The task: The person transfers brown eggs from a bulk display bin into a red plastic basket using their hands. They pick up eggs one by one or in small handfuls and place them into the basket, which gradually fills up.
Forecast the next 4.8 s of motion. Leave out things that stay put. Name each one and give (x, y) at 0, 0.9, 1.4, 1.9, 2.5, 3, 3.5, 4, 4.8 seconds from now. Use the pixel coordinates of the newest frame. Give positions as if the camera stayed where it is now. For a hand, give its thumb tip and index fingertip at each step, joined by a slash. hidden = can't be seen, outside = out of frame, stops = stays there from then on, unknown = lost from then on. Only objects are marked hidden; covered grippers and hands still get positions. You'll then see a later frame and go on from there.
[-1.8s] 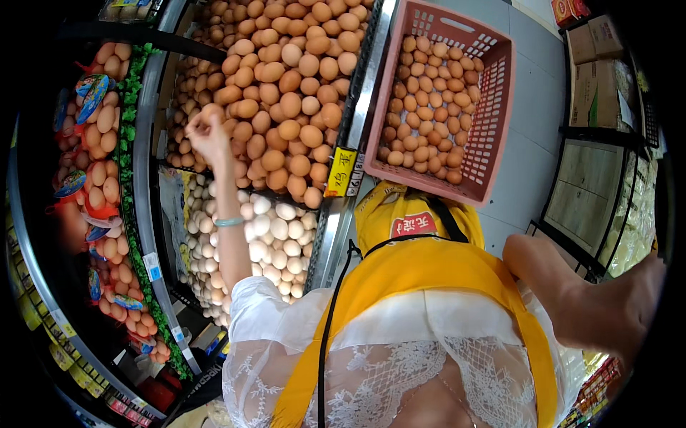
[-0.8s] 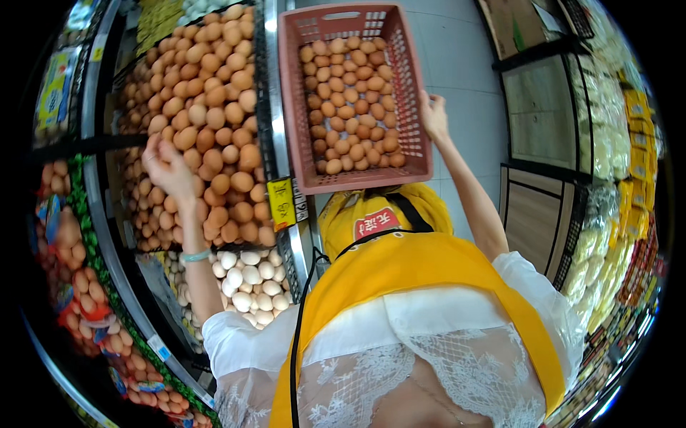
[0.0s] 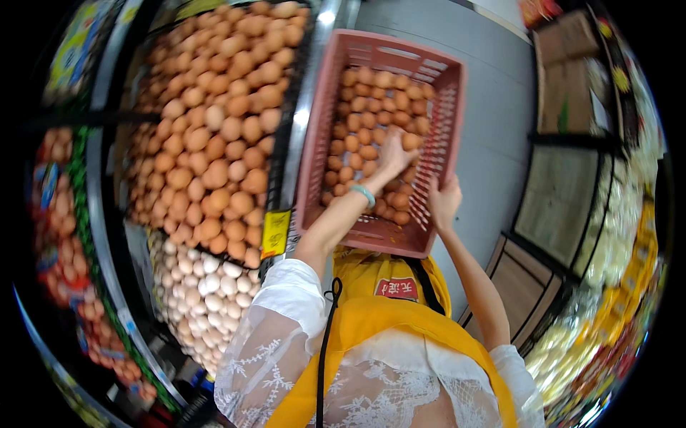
red plastic basket: (382, 141) (394, 141) (396, 142) (380, 142) (382, 141) (385, 140) (397, 139) (391, 140) (381, 140)
handful of brown eggs: hidden hidden hidden hidden (397, 132) (138, 184) (140, 145) hidden hidden
left hand: (416, 150)/(405, 131) (141, 171)/(133, 173) (139, 158)/(134, 160) (388, 131)/(384, 113) (406, 138)/(396, 122) (137, 183)/(133, 176) (145, 138)/(139, 142) (142, 141)/(139, 149) (400, 110)/(394, 86)
right hand: (435, 176)/(442, 176) (451, 173)/(458, 170) (448, 178)/(457, 176) (436, 172)/(445, 179) (434, 176)/(442, 174) (444, 171)/(447, 166) (452, 175)/(462, 175) (448, 175)/(455, 174) (431, 178)/(438, 181)

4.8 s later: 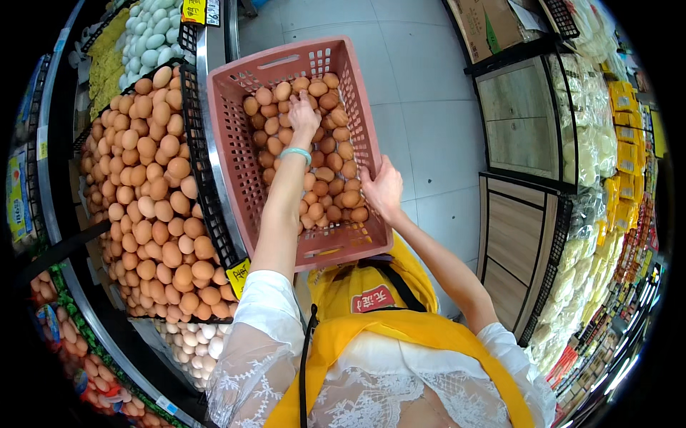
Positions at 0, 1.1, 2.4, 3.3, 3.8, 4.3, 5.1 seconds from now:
red plastic basket: (302, 153) (321, 145) (303, 153) (320, 144) (321, 145) (308, 154) (306, 155)
handful of brown eggs: (307, 102) (128, 285) hidden hidden hidden hidden hidden
handful of brown eggs: hidden hidden (282, 92) (139, 309) (138, 303) hidden hidden
left hand: (317, 111)/(300, 90) (133, 281)/(123, 283) (297, 95)/(281, 84) (138, 307)/(137, 311) (140, 297)/(136, 300) (254, 145)/(247, 132) (331, 145)/(314, 130)
right hand: (367, 166)/(377, 165) (385, 150)/(390, 142) (368, 167)/(378, 167) (382, 151)/(389, 145) (383, 152)/(387, 146) (374, 160)/(381, 159) (372, 165)/(377, 159)

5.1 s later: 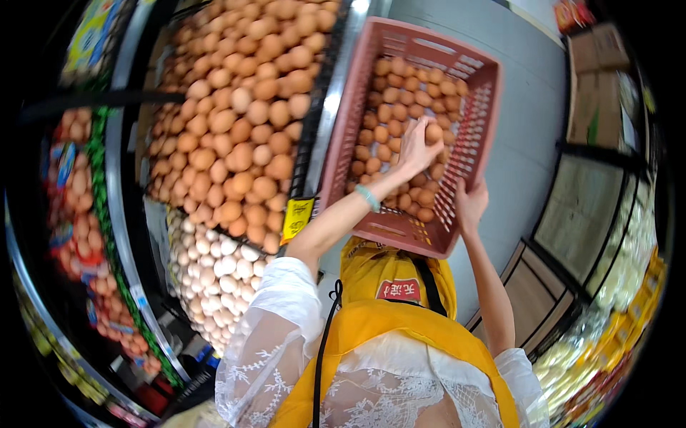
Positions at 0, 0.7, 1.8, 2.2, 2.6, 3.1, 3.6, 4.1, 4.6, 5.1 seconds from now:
red plastic basket: (412, 137) (423, 133) (412, 135) (415, 135) (419, 134) (428, 131) (419, 139) (407, 135) (415, 135) (420, 131)
handful of brown eggs: (432, 133) (182, 124) hidden hidden hidden hidden hidden hidden hidden hidden
handful of brown eggs: hidden hidden (393, 64) (416, 93) (186, 144) (166, 119) hidden hidden hidden hidden
handful of brown eggs: hidden hidden hidden hidden hidden hidden hidden hidden (400, 87) (170, 169)
left hand: (441, 142)/(433, 121) (190, 122)/(180, 113) (404, 69)/(404, 62) (419, 105)/(415, 84) (199, 142)/(188, 130) (165, 114)/(157, 121) (210, 122)/(209, 111) (385, 72)/(387, 59) (412, 110)/(407, 82) (173, 164)/(160, 158)
right hand: (463, 178)/(469, 176) (476, 173)/(483, 173) (460, 180)/(467, 183) (466, 179)/(471, 177) (474, 174)/(479, 169) (479, 174)/(487, 173) (473, 175)/(479, 178) (461, 178)/(468, 182) (464, 177)/(471, 177) (475, 170)/(480, 169)

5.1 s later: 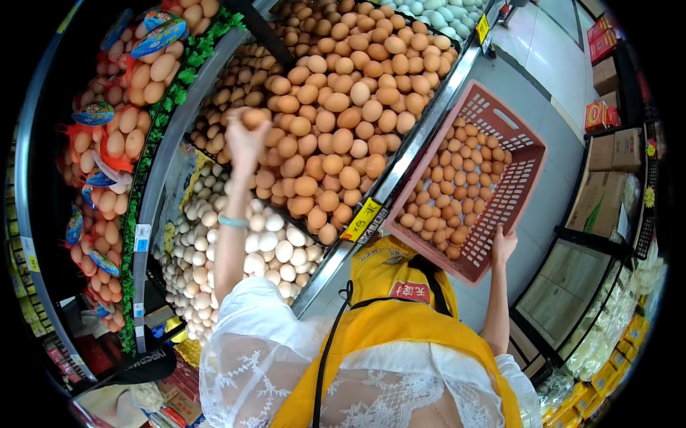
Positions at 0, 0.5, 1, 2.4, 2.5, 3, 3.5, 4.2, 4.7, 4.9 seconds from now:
handful of brown eggs: hidden hidden hidden (403, 159) (319, 127) hidden hidden hidden hidden hidden
handful of brown eggs: hidden hidden hidden hidden hidden hidden hidden (495, 154) (484, 181) (390, 156)
left hand: (262, 115)/(246, 103) (220, 104)/(213, 105) (228, 90)/(228, 90) (409, 165)/(405, 150) (328, 132)/(320, 121) (230, 85)/(219, 82) (231, 93)/(230, 84) (493, 164)/(498, 156) (488, 187)/(480, 171) (398, 165)/(389, 145)

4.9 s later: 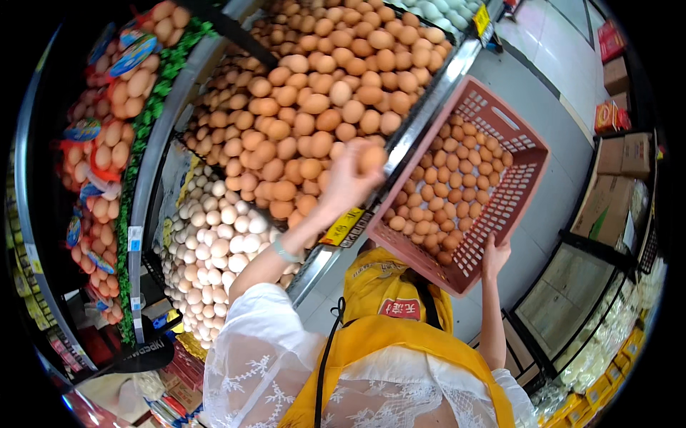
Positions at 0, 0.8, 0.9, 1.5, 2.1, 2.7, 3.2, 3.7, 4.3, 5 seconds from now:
red plastic basket: (458, 185) (470, 190) (471, 192) (466, 190) (459, 184) (461, 186) (464, 189) (471, 192) (464, 189) (456, 187)
handful of brown eggs: hidden hidden hidden hidden (475, 147) (478, 173) (198, 133) (211, 109) hidden hidden
left hand: (378, 170)/(370, 148) (199, 125)/(188, 125) (198, 126)/(188, 126) (204, 137)/(203, 131) (480, 153)/(479, 141) (480, 177)/(477, 163) (204, 128)/(191, 127) (211, 110)/(207, 103) (200, 119)/(194, 113) (451, 171)/(456, 159)

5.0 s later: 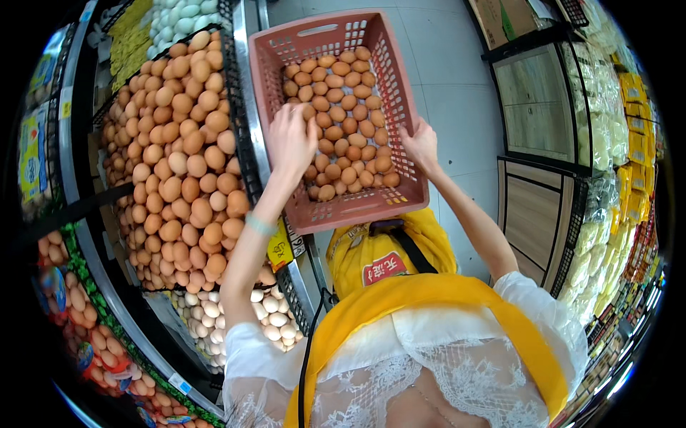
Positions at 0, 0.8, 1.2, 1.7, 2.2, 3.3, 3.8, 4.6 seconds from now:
red plastic basket: (339, 121) (340, 121) (344, 116) (356, 108) (358, 110) (339, 125) (338, 119) (358, 111)
handful of brown eggs: hidden (313, 106) (201, 201) (131, 253) hidden hidden hidden hidden
handful of brown eggs: hidden hidden hidden hidden hidden (351, 163) (359, 151) (152, 261)
left hand: (312, 120)/(306, 107) (321, 115)/(298, 101) (205, 207)/(194, 201) (133, 251)/(130, 261) (130, 225)/(129, 231) (357, 177)/(357, 167) (372, 173)/(366, 164) (154, 258)/(149, 263)
right hand: (406, 128)/(414, 126) (402, 128)/(408, 124) (409, 119)/(412, 113) (418, 116)/(424, 111) (419, 119)/(427, 115) (397, 130)/(405, 127) (403, 124)/(407, 117) (416, 115)/(421, 111)

